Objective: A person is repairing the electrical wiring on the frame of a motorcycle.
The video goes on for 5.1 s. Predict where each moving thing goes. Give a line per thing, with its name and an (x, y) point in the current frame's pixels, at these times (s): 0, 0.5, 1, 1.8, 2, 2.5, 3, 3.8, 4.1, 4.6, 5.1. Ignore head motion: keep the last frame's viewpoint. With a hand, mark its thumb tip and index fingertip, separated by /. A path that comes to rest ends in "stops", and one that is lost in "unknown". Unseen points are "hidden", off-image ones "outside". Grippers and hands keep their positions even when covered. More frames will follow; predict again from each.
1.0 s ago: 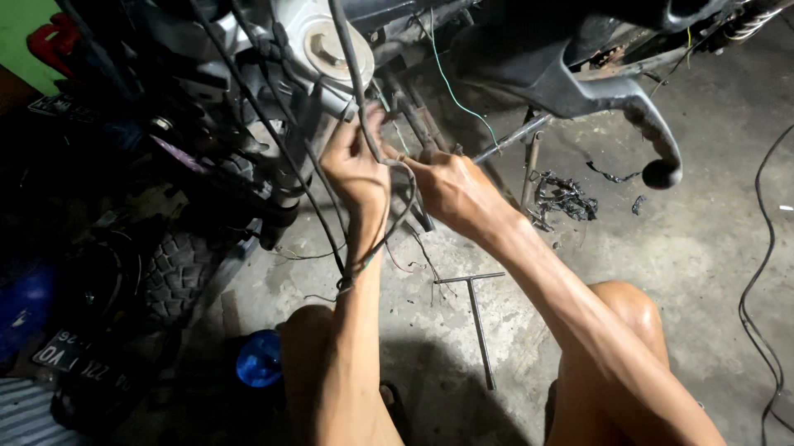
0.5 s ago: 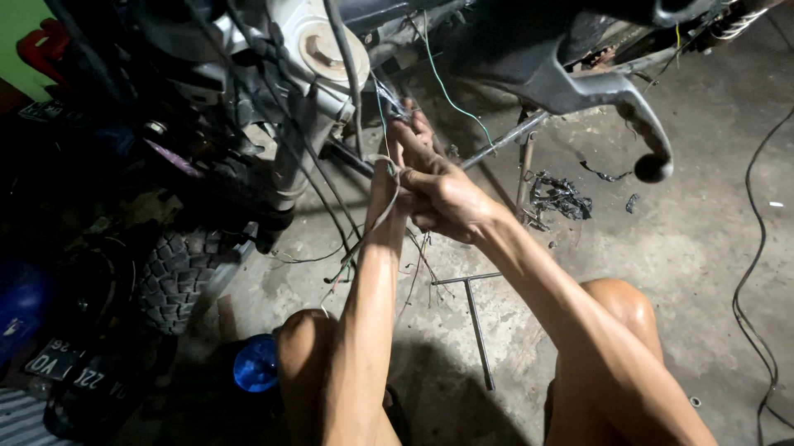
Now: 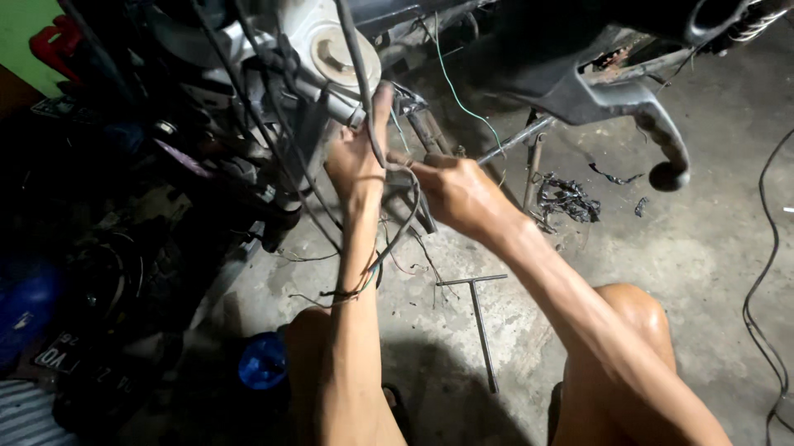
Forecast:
bunch of thin colored wires: (404, 146) (407, 147) (393, 153) (428, 174) (434, 177) (389, 155) (389, 117) (386, 154) (388, 223) (407, 240) (437, 235)
gray sheathed cable with loose wire ends: (399, 167) (394, 170) (392, 164) (397, 164) (398, 163) (390, 166) (407, 134) (396, 147) stops
left hand: (380, 98)/(380, 123) (375, 90)/(380, 78) (389, 126)/(401, 107) (435, 160)/(409, 143) (448, 172)/(434, 145) (387, 154)/(382, 136) (368, 85)/(362, 80) (388, 210)/(390, 209) (392, 242)/(400, 237) (413, 257)/(423, 252) (457, 267)/(462, 263)
right hand: (423, 174)/(394, 151) (432, 171)/(401, 163) (415, 178)/(407, 175) (447, 160)/(449, 156) (448, 172)/(449, 178) (583, 118)/(579, 96) (630, 121)/(642, 87) (390, 148)/(385, 151) (433, 200)/(431, 213) (486, 259)/(477, 265) (463, 253)/(458, 239)

